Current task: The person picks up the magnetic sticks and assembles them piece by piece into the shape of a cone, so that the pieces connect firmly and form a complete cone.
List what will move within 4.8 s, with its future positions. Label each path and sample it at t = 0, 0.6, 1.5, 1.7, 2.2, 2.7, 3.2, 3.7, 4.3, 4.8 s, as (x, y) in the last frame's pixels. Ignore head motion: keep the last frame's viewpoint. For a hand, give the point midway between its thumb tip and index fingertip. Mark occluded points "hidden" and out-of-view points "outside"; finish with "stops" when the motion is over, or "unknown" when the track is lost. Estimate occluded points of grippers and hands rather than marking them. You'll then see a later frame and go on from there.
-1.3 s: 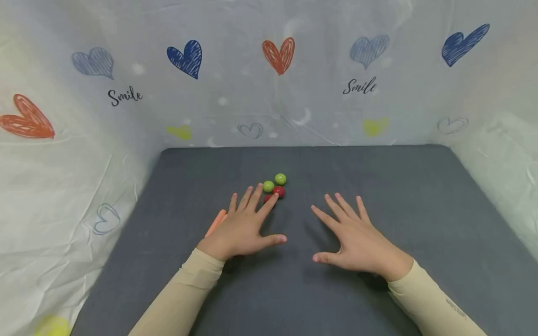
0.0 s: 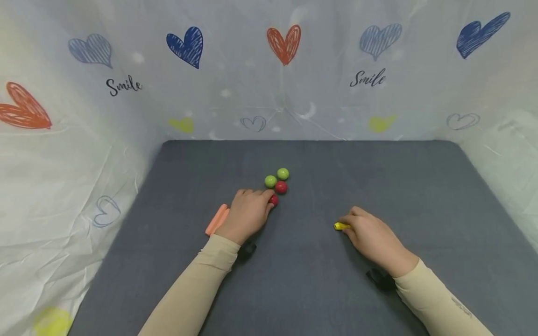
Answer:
red magnetic ball: (273, 200) (277, 210) (288, 223) (288, 225) (291, 232) (296, 240) (298, 243) stops
curved yellow magnetic stick: (345, 227) (327, 228) (305, 225) (305, 226) (304, 224) (301, 224) (292, 217) hidden hidden hidden
curved yellow magnetic stick: hidden hidden (364, 227) (364, 227) (364, 227) (364, 227) hidden hidden (355, 220) (347, 232)
left hand: (271, 202) (276, 214) (288, 229) (288, 231) (289, 235) (295, 244) (295, 249) stops
right hand: (340, 228) (322, 231) (298, 229) (298, 228) (297, 227) (295, 228) (306, 219) (329, 212) (352, 225) (345, 230)

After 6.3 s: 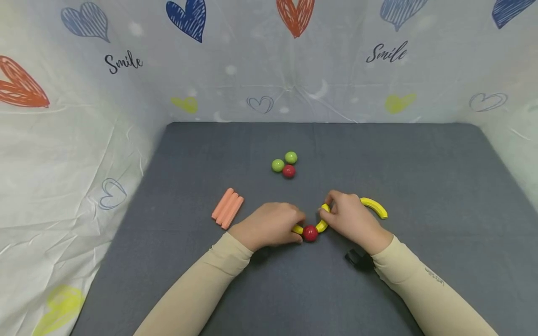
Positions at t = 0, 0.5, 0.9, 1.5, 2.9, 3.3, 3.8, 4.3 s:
red magnetic ball: (289, 172) (289, 172) (289, 172) (289, 172) (309, 192) (316, 200) (323, 205) (328, 212)
curved yellow magnetic stick: (297, 229) (297, 228) (297, 227) (295, 223) (294, 223) (292, 216) (290, 208) (291, 209)
curved yellow magnetic stick: (325, 220) (326, 229) stops
left hand: (300, 237) (296, 231) (298, 231) (296, 233) (291, 233) (308, 239) (310, 242) (310, 243)
right hand: (322, 212) (340, 204) (359, 197) (298, 174) (310, 195) (316, 203) (324, 210) (329, 216)

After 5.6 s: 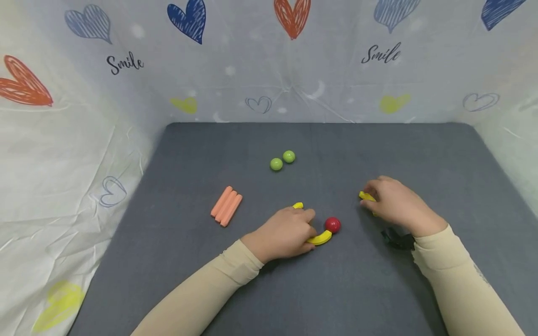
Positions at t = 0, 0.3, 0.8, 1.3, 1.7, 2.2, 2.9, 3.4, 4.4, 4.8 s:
red magnetic ball: (333, 225) (334, 228) (335, 230) (335, 230) (334, 231) (328, 238) (320, 243) stops
green magnetic ball: (276, 164) (276, 164) (276, 164) (276, 164) (276, 164) (276, 164) (276, 164) (275, 165) (288, 188) (301, 200)
curved yellow magnetic stick: (297, 206) (299, 207) (301, 206) (301, 206) (301, 206) (294, 216) (288, 217) stops
curved yellow magnetic stick: (320, 239) (322, 240) (321, 240) (321, 240) (318, 242) (309, 249) (300, 252) stops
curved yellow magnetic stick: (369, 198) (371, 202) (350, 207) (341, 211) (338, 212) (329, 217) (319, 222) stops
left hand: (311, 244) (310, 242) (309, 240) (309, 240) (310, 242) (296, 216) (290, 217) stops
right hand: (359, 200) (367, 200) (348, 206) (339, 209) (337, 211) (328, 217) (306, 206) (275, 167) (286, 190) (299, 204)

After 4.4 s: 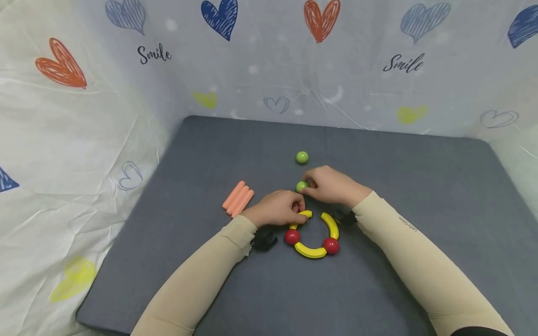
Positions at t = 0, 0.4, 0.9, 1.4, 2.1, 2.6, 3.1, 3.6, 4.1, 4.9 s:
red magnetic ball: (292, 237) (292, 237) (292, 237) (292, 234) (293, 233) (291, 236) (290, 237) (291, 248) (290, 248) (278, 239)
red magnetic ball: (331, 245) (331, 245) (331, 245) (331, 245) (331, 245) (330, 248) (330, 248) (332, 244) (330, 244) (316, 254)
green magnetic ball: (302, 188) (314, 200) (316, 205) (318, 209) (319, 208) (317, 211) (317, 212) (306, 214) (305, 213) (309, 218)
curved yellow magnetic stick: (299, 217) (299, 217) (298, 215) (298, 214) (299, 214) (298, 215) (297, 216) (290, 226) (289, 225) (284, 224)
curved yellow magnetic stick: (310, 253) (310, 253) (310, 253) (310, 251) (309, 250) (308, 253) (307, 254) (313, 258) (312, 257) (293, 257)
curved yellow magnetic stick: (331, 224) (331, 224) (331, 224) (334, 225) (336, 224) (334, 228) (333, 226) (326, 222) (325, 222) (322, 230)
straight peach magnetic stick: (243, 203) (243, 203) (243, 203) (243, 203) (243, 203) hidden hidden hidden (293, 195) (309, 205)
left hand: (302, 218) (302, 217) (302, 216) (302, 213) (303, 213) (278, 198) (248, 195) (259, 202) (293, 200) (310, 206)
right hand: (299, 190) (313, 204) (315, 210) (317, 214) (320, 213) (316, 214) (326, 224) (318, 224) (317, 223) (313, 229)

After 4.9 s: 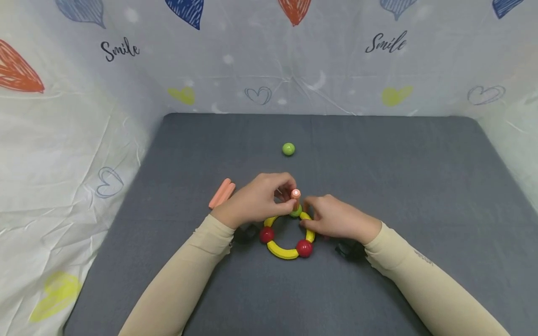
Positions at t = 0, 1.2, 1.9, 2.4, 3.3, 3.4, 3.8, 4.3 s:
red magnetic ball: (266, 235) (271, 214) (281, 192) (284, 195) (290, 203) (292, 205) (295, 208) (301, 205)
red magnetic ball: (304, 248) (294, 246) (276, 228) (272, 228) (271, 234) (269, 234) (269, 233) (270, 221)
green magnetic ball: (296, 212) (307, 212) (308, 213) (310, 223) (310, 236) (308, 241) (309, 243) (301, 243)
curved yellow magnetic stick: (271, 220) (288, 203) (300, 197) (303, 202) (304, 211) (305, 214) (308, 221) (312, 225)
curved yellow magnetic stick: (282, 253) (274, 237) (268, 209) (269, 209) (271, 215) (271, 217) (272, 219) hidden
curved yellow magnetic stick: (309, 224) (311, 233) (296, 231) (293, 236) (290, 246) (287, 249) (287, 249) (278, 240)
straight peach magnetic stick: (295, 199) (312, 199) (315, 202) (315, 211) (314, 225) (313, 230) (314, 233) (305, 235)
straight peach magnetic stick: (226, 195) hidden hidden (264, 175) (290, 191) (292, 193) (297, 197) (303, 195)
left hand: (295, 201) (247, 185) (230, 191) (267, 181) (290, 194) (293, 196) (297, 200) (295, 196)
right hand: (301, 223) (307, 216) (307, 221) (315, 212) (308, 220) (308, 222) (294, 211) (300, 208)

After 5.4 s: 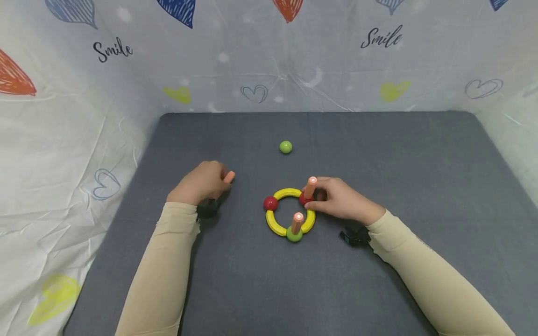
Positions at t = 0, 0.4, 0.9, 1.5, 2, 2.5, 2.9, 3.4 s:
green magnetic ball: (286, 147) (286, 147) (286, 147) (286, 147) (283, 148) (293, 152) (308, 157) (312, 177)
straight peach magnetic stick: (227, 179) (271, 186) (273, 192) (273, 196) stops
left hand: (226, 184) (270, 191) (271, 199) (271, 205) stops
right hand: (303, 204) (305, 204) (305, 204) (303, 168) (280, 148) (290, 151) (305, 159) (308, 180)

